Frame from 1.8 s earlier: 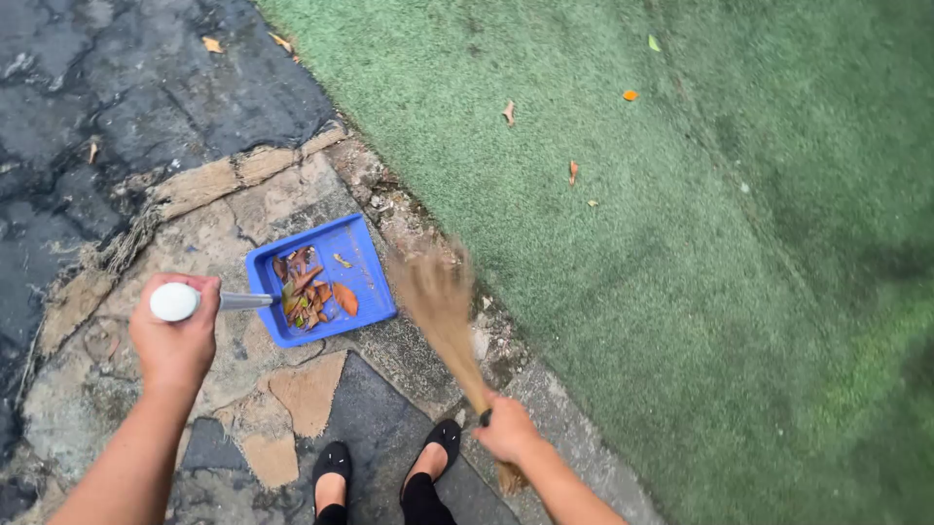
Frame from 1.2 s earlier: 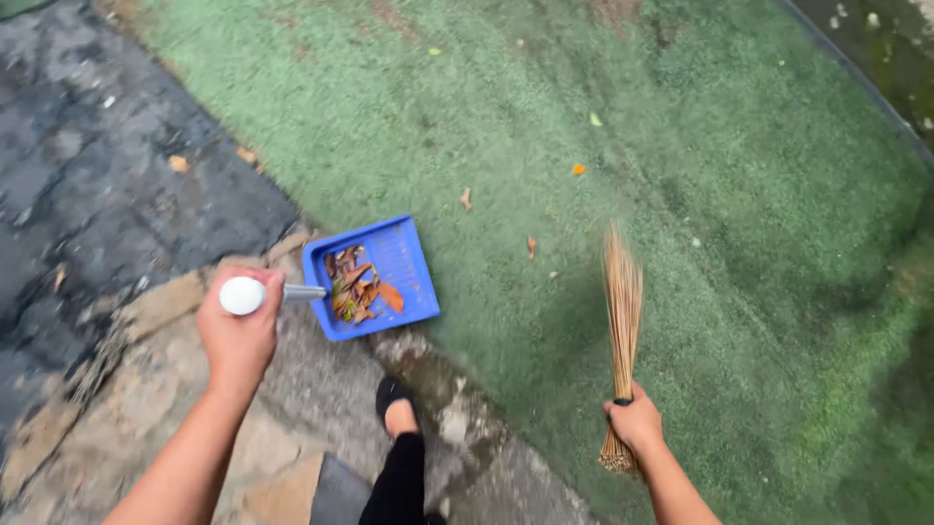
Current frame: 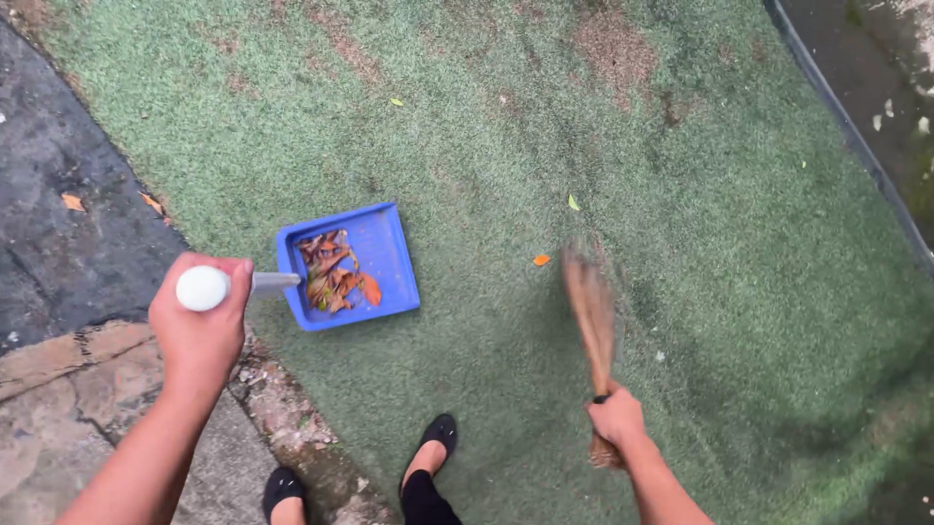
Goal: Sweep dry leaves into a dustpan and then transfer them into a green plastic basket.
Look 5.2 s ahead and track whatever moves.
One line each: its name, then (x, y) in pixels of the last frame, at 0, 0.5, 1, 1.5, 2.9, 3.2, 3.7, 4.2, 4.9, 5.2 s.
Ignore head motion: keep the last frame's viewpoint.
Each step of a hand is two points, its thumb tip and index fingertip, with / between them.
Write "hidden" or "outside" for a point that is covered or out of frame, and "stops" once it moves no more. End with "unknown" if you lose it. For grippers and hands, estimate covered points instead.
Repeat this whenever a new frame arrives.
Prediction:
blue long-handled dustpan: (346, 267) (308, 238) (310, 213) (285, 242) (260, 301) (233, 341) (217, 402) (217, 438) (317, 404) (294, 449)
straw hand broom: (597, 347) (599, 302) (554, 336) (549, 313) (545, 263) (440, 279) (448, 353) (444, 373) (508, 231) (490, 324)
pile of dry leaves: (334, 274) (297, 243) (299, 219) (274, 245) (247, 305) (229, 353) (207, 414) (206, 448) (310, 418) (293, 466)
small yellow-orange leaf: (541, 260) (541, 260) (541, 260) (181, 121) (124, 182) (124, 182) (124, 182) (124, 182) (124, 182) (299, 319)
left hand: (247, 264)/(233, 273) (174, 232)/(156, 245) (204, 215)/(190, 222) (198, 248)/(183, 255) (164, 370)/(152, 377) (110, 450)/(104, 474) (124, 494)/(110, 511) outside (304, 519)/outside outside
right hand: (584, 405)/(600, 382) (584, 370)/(603, 344) (555, 433)/(569, 393) (546, 387)/(562, 353) (594, 372)/(600, 325) (515, 353)/(503, 312) (546, 425)/(532, 384) (574, 448)/(543, 395) (571, 296)/(557, 253) (617, 324)/(571, 295)

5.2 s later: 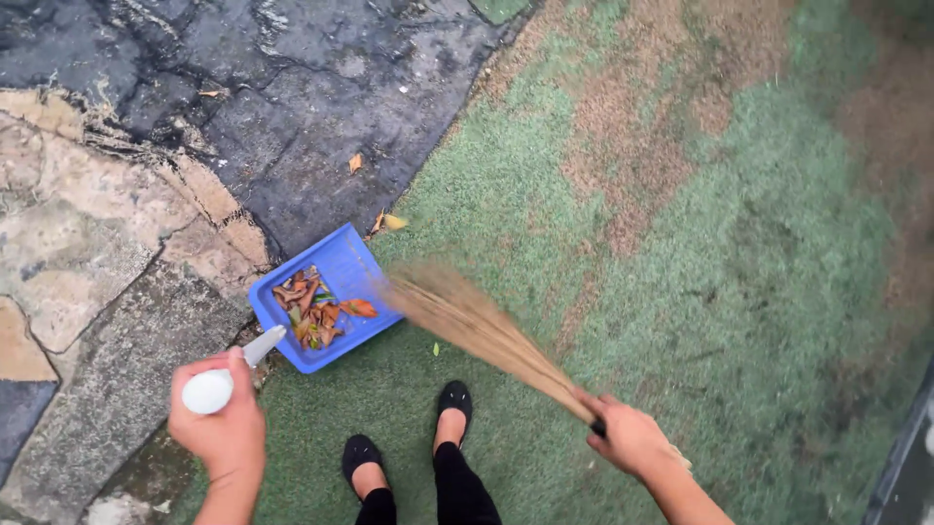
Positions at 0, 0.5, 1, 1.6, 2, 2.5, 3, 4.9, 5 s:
blue long-handled dustpan: (324, 299) (336, 349) (333, 380) (276, 413) (255, 447) (225, 479) (164, 520) outside outside
straw hand broom: (504, 350) (498, 361) (491, 266) (456, 401) (531, 464) (399, 496) (403, 458) hidden hidden
pile of dry leaves: (314, 309) (327, 360) (322, 394) (265, 429) (239, 452) (208, 486) outside outside outside
small yellow-orange leaf: (394, 222) (377, 265) (377, 265) (377, 265) (377, 265) (377, 265) hidden hidden hidden
left hand: (239, 353)/(227, 364) (235, 392)/(222, 404) (206, 457)/(199, 475) (153, 498)/(141, 514) (181, 500)/(168, 512) outside outside outside outside
right hand: (593, 439)/(579, 388) (588, 422)/(555, 381) (568, 324)/(542, 283) (567, 443)/(530, 402) outside/(588, 523) outside outside/(465, 471) unknown

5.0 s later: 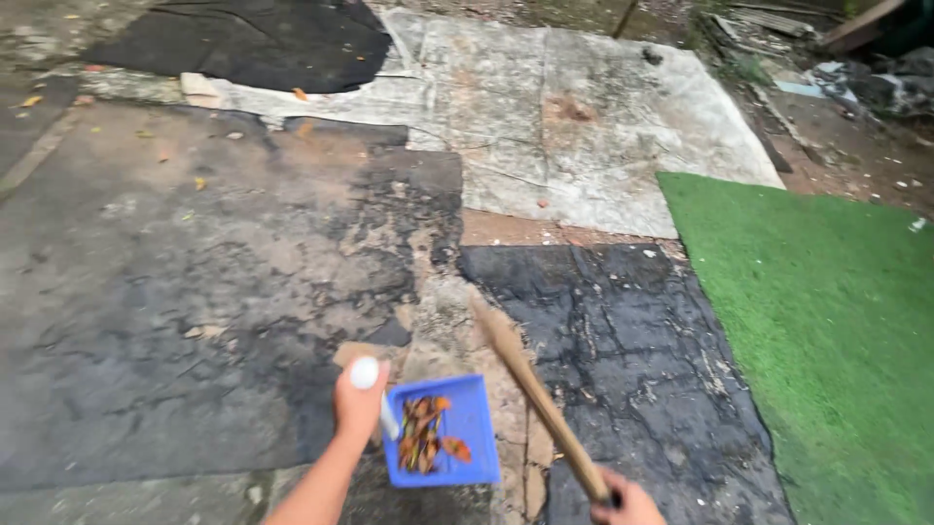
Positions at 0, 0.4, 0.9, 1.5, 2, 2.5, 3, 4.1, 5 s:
blue long-handled dustpan: (439, 432) (364, 308) (259, 240) (41, 182) outside outside outside outside outside
straw hand broom: hidden (510, 289) (445, 212) (240, 143) (161, 95) (15, 25) outside (16, 47) (37, 30)
pile of dry leaves: (426, 433) (352, 312) (249, 251) (30, 192) outside outside outside outside outside
left hand: (390, 362)/(377, 366) (306, 197)/(286, 206) (136, 135)/(117, 150) outside outside outside outside outside outside

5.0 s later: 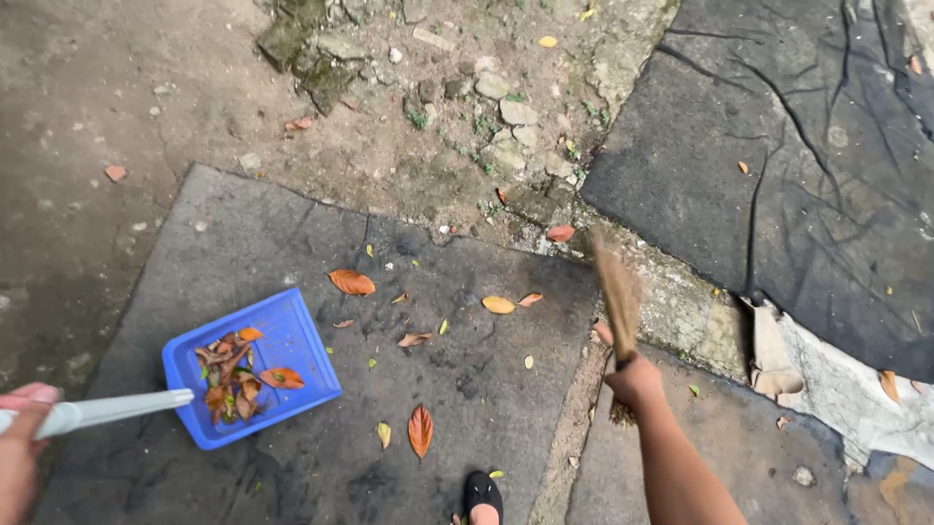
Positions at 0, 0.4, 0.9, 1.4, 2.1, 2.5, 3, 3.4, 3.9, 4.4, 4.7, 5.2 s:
blue long-handled dustpan: (248, 369) (247, 362) (219, 373) (186, 371) (143, 386) (113, 397) (104, 399) (161, 449) (213, 453) (228, 457) (250, 444) (243, 433)
straw hand broom: (622, 324) (563, 366) (489, 349) (467, 363) (360, 488) (353, 437) (255, 513) outside outside outside outside outside
pile of dry leaves: (235, 376) (236, 370) (204, 381) (170, 377) (123, 393) (92, 405) (83, 409) (145, 449) (200, 450) (215, 455) (238, 443) (231, 433)
large orange-brown leaf: (350, 281) (350, 281) (350, 281) (118, 457) (95, 522) stops
large red-orange leaf: (420, 430) (420, 430) (420, 430) (420, 430) (362, 415) (207, 377) hidden hidden hidden hidden hidden hidden
oval yellow leaf: (498, 305) (490, 300) (341, 285) hidden hidden hidden hidden hidden hidden hidden hidden hidden
orange dry leaf: hidden hidden hidden hidden hidden outside outside outside outside outside outside (254, 449)
left hand: (53, 399)/(45, 411) (64, 398)/(56, 410) (75, 419)/(62, 431) (39, 423)/(23, 429) (5, 420)/outside outside outside (59, 411)/(43, 410) (158, 383)/(146, 377) (177, 377)/(164, 372) (192, 369)/(181, 362) (186, 373)/(176, 366)
right hand: (608, 382)/(622, 365) (605, 499)/(605, 440) (527, 448)/(526, 394) (516, 501)/(517, 442) outside outside/(357, 511) outside outside outside outside outside outside

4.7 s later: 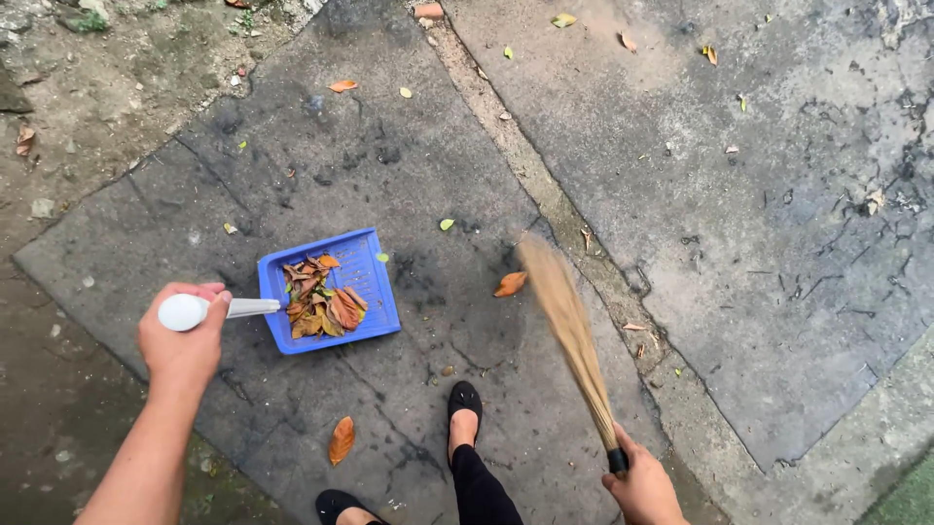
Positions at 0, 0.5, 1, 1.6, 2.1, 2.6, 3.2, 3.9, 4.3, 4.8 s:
blue long-handled dustpan: (327, 292) (313, 291) (280, 305) (145, 329) (134, 322) (126, 325) (76, 331) (95, 326) (110, 324) (105, 323)
straw hand broom: (578, 353) (523, 312) (436, 364) (338, 430) (292, 436) (212, 436) (190, 419) (274, 319) (280, 270) (359, 286)
pile of dry leaves: (320, 299) (307, 299) (272, 310) (133, 330) (126, 325) (112, 327) (69, 330) (87, 333) (105, 332) (99, 332)
orange dry leaf: (511, 284) (338, 298) (311, 310) (187, 342) (182, 337) (167, 335) (132, 344) (149, 332) (161, 322) (159, 322)
left hand: (225, 297)/(211, 301) (225, 302)/(212, 306) (214, 301)/(199, 303) (73, 313)/(57, 312) (33, 295)/(16, 291) (4, 305)/outside outside outside outside outside
right hand: (601, 483)/(605, 425) (553, 409)/(554, 357) (490, 452)/(485, 397) outside/(387, 510) outside outside outside/(191, 522) (294, 432)/(307, 376) (345, 362)/(337, 306) (446, 384)/(433, 333)

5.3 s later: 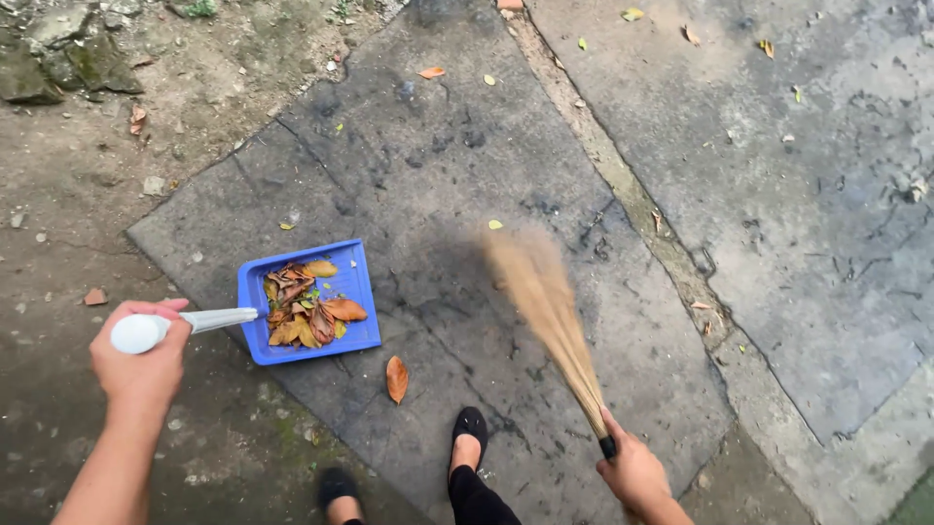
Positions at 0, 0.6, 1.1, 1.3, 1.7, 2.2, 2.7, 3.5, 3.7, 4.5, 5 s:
blue long-handled dustpan: (308, 302) (280, 283) (239, 276) (232, 278) (202, 293) (233, 329) (226, 289) (429, 147) (464, 114) outside outside
straw hand broom: (562, 338) (412, 387) (412, 443) (366, 466) (430, 441) (400, 439) (409, 250) (620, 262) (524, 227) (787, 251) (776, 231)
pile of dry leaves: (304, 305) (275, 289) (233, 274) (225, 276) (196, 293) (222, 330) (223, 299) (422, 153) (459, 116) outside outside
large orange-brown leaf: (397, 379) (397, 379) (397, 379) (397, 379) (397, 379) (217, 308) (207, 296) (397, 146) (434, 114) outside outside
orange dry leaf: (344, 309) (304, 305) (267, 302) (261, 303) (240, 310) (273, 341) (269, 278) (455, 154) (490, 121) (698, 1) outside
left hand: (184, 321)/(175, 319) (185, 269)/(176, 262) (142, 254)/(138, 248) (133, 257)/(128, 251) (67, 295)/(56, 290) (146, 368)/(137, 364) (97, 357)/(77, 352) (299, 151)/(292, 148) (364, 96)/(358, 85) outside outside
right hand: (602, 468)/(603, 409) outside/(454, 464) outside outside outside/(427, 512) outside/(423, 505) (433, 355)/(441, 305) (593, 337)/(612, 308) (574, 326)/(572, 281) (720, 273)/(745, 275) (736, 269)/(754, 261)

